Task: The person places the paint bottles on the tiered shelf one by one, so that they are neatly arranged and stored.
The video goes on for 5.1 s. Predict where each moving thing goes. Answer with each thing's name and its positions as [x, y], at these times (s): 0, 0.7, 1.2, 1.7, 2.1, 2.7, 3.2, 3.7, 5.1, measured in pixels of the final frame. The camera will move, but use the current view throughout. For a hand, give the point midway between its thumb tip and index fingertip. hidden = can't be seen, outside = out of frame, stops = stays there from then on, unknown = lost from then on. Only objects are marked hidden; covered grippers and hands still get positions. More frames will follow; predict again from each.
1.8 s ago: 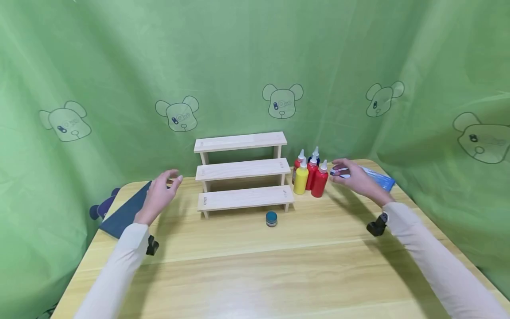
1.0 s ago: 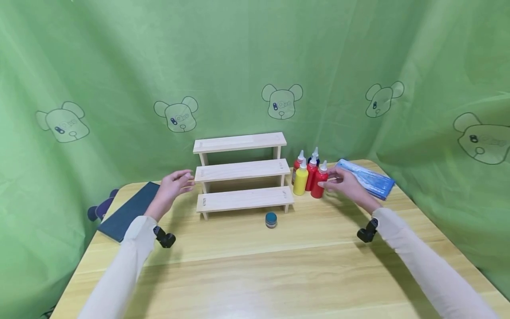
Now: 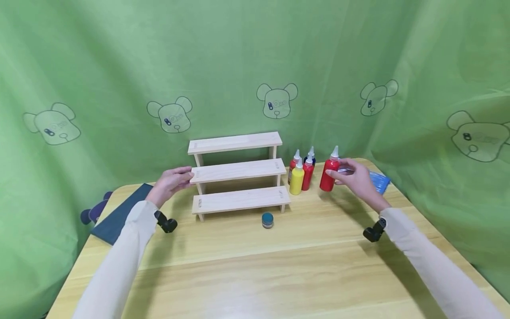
red paint bottle: [330, 173] [311, 144] [290, 134] [266, 129] [247, 127] [226, 127] [218, 128] stops
right hand: [342, 166] [322, 139] [302, 127] [278, 123] [260, 120] [237, 119] [229, 121] [227, 122] [266, 126]

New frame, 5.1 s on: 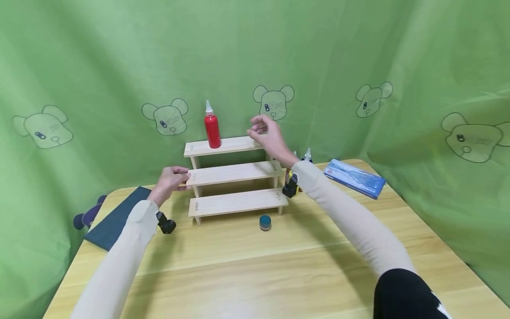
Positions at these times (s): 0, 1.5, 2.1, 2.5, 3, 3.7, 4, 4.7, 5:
red paint bottle: [304, 175] [304, 175] [304, 175] [304, 175] [304, 177] [305, 177] [307, 178] [317, 165] [319, 156]
right hand: [262, 128] [330, 152] [321, 171] [319, 173] [317, 173] [317, 173] [319, 174] [331, 159] [333, 150]

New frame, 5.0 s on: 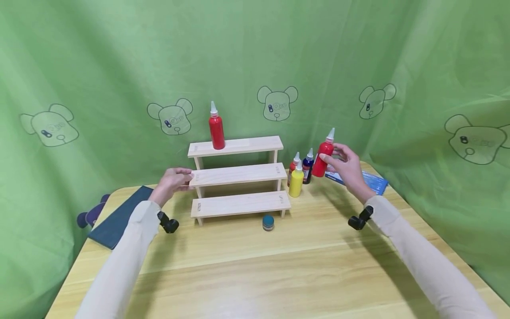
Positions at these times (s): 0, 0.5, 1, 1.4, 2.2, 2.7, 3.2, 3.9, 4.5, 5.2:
red paint bottle: [323, 157] [319, 144] [302, 134] [277, 123] [243, 127] [238, 129] stops
right hand: [336, 150] [332, 137] [314, 125] [290, 116] [255, 119] [250, 123] [249, 124] [292, 129] [331, 145] [329, 158]

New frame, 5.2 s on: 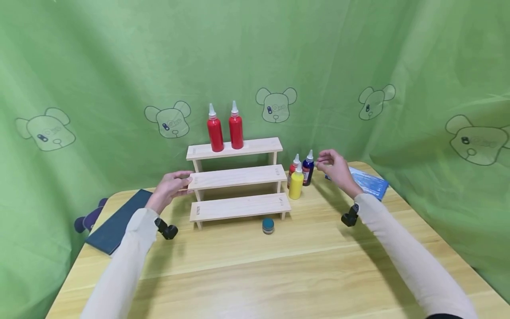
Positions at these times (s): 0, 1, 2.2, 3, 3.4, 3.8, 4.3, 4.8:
dark blue paint bottle: [308, 170] [307, 170] [316, 160] [303, 133] [289, 130] [277, 126] [262, 128] [258, 128]
right hand: [329, 159] [319, 165] [329, 153] [317, 125] [300, 122] [290, 119] [275, 119] [270, 121]

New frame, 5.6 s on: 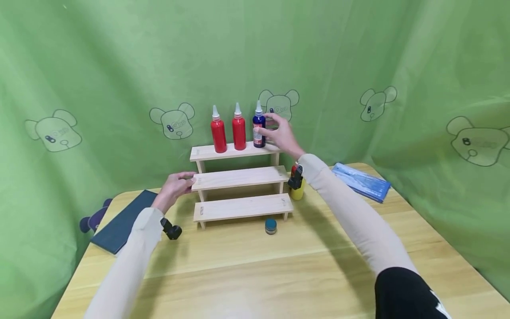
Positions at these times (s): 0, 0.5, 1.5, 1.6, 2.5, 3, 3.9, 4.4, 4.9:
yellow paint bottle: [297, 190] [297, 190] [297, 190] [297, 190] [297, 190] [296, 184] [298, 184] [307, 174] [308, 165]
right hand: [272, 123] [275, 126] [305, 133] [309, 136] [318, 170] [311, 177] [310, 180] [320, 169] [322, 158]

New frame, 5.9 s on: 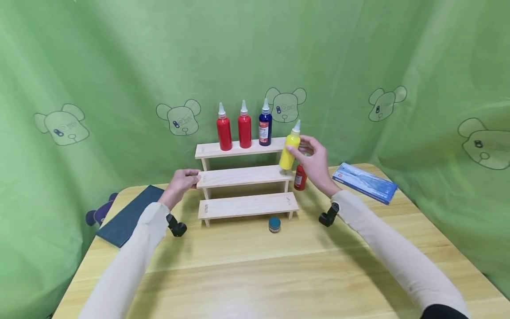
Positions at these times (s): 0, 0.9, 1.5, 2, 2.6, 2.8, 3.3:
yellow paint bottle: [290, 150] [251, 157] [234, 161] [226, 162] stops
right hand: [303, 142] [263, 149] [247, 153] [237, 155] [235, 157] [236, 157] [246, 158]

